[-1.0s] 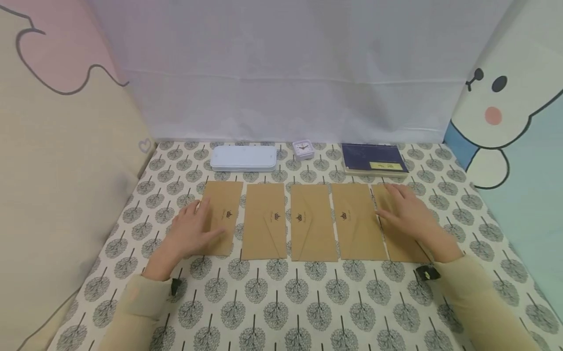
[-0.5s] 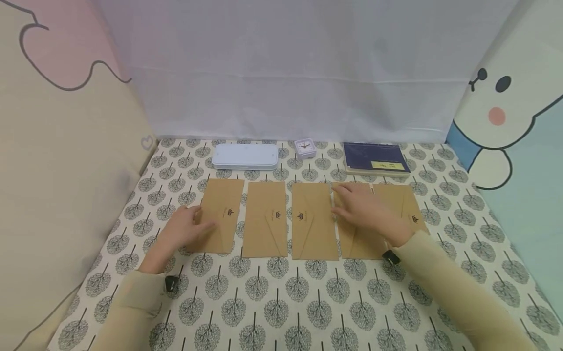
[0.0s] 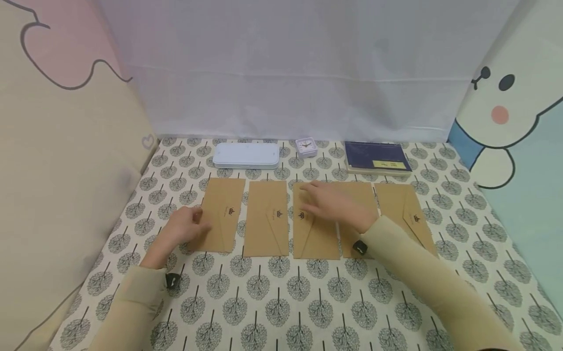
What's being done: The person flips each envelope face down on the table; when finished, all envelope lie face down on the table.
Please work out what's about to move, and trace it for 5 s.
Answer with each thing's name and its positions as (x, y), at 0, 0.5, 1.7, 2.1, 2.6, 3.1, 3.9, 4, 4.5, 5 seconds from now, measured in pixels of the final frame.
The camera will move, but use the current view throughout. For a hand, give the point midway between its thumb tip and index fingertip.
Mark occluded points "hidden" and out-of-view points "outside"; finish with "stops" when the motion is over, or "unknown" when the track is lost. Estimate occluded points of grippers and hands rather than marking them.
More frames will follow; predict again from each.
brown paper envelope: (220, 214) (220, 214) (220, 214) (220, 214) (220, 214) (219, 213) (219, 209) (220, 208) (225, 205) (229, 204)
left hand: (204, 217) (202, 217) (203, 222) (201, 215) (204, 218) (203, 215) (199, 194) (202, 194) (220, 197) (228, 201)
right hand: (298, 198) (277, 204) (240, 222) (238, 222) (238, 222) (238, 222) (228, 220) (225, 217) (220, 201) (224, 189)

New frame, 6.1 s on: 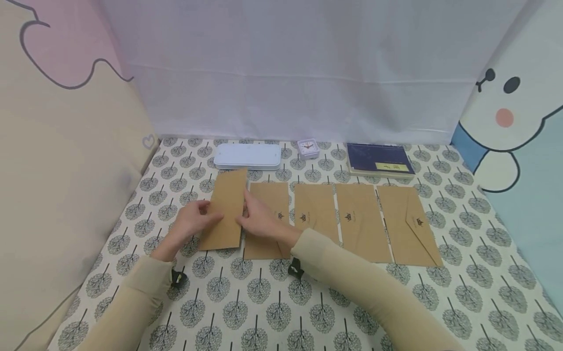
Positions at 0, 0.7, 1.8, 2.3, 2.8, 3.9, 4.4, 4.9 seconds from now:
left hand: (213, 208) (208, 213) (211, 220) (236, 213) (248, 219) (253, 219) (259, 218) (266, 207)
right hand: (235, 205) (236, 220) (239, 221) (264, 217) (275, 214) (278, 213) (286, 200) (275, 203)

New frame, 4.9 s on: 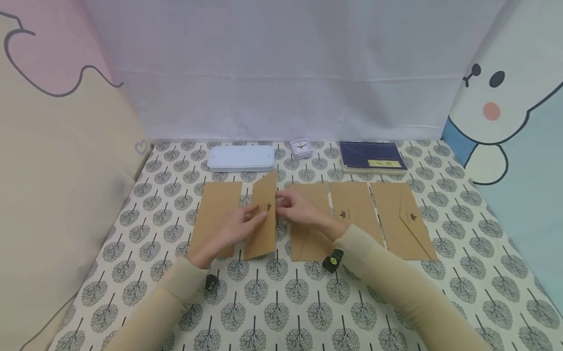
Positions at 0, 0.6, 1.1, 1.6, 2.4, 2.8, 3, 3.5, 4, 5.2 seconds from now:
left hand: (262, 208) (266, 203) (260, 197) (249, 195) (243, 214) (246, 228) (244, 231) (247, 233) (247, 226) (292, 222)
right hand: (270, 203) (263, 212) (261, 206) (265, 210) (273, 216) (272, 218) (272, 219) (272, 219) (273, 214) (317, 212)

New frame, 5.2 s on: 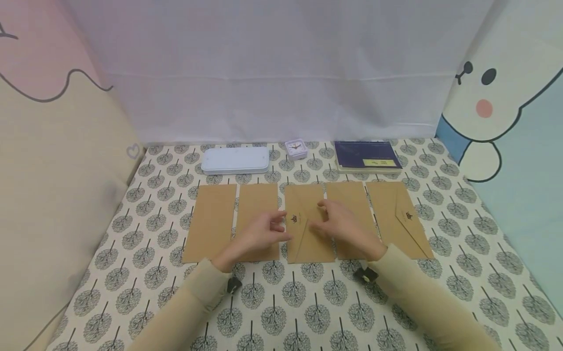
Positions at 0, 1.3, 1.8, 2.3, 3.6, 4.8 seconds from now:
left hand: (288, 224) (293, 222) (294, 222) (299, 228) (308, 202) (286, 208)
right hand: (313, 213) (315, 211) (320, 207) (324, 205) (305, 211) (313, 214)

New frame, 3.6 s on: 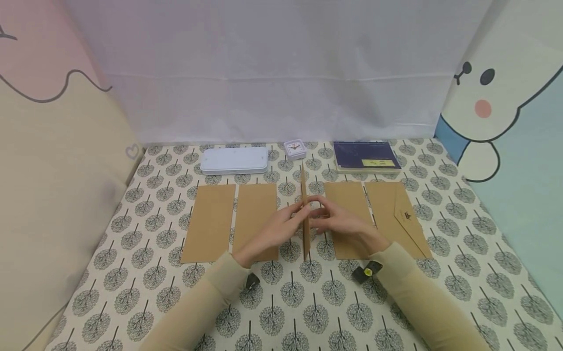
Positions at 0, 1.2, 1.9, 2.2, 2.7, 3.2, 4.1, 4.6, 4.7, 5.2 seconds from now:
left hand: (307, 202) (285, 209) (286, 228) (284, 230) (285, 229) (305, 218) (332, 228) (331, 233) (332, 233) (335, 231)
right hand: (304, 211) (311, 214) (312, 215) (312, 216) (313, 217) (326, 212) (356, 214) stops

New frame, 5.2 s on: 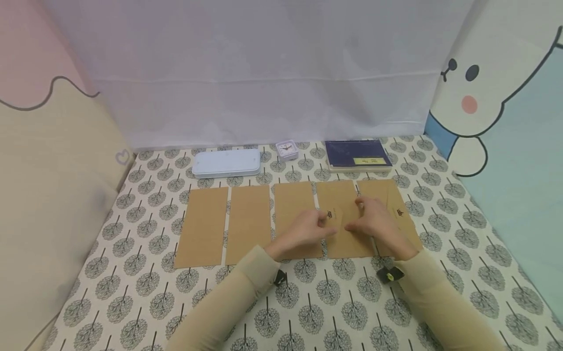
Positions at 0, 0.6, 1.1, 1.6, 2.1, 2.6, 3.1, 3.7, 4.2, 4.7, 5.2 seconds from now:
brown paper envelope: (343, 218) (344, 215) (346, 213) (340, 209) (339, 204) (342, 209) (341, 212) (342, 216) stops
left hand: (328, 231) (337, 222) (348, 215) (342, 204) (330, 196) (325, 203) (325, 213) (325, 224) (327, 226) (348, 218) (364, 229)
right hand: (351, 213) (361, 201) (344, 215) (341, 208) (344, 209) (350, 210) (351, 211) (351, 214) (351, 216) (365, 211) (391, 209)

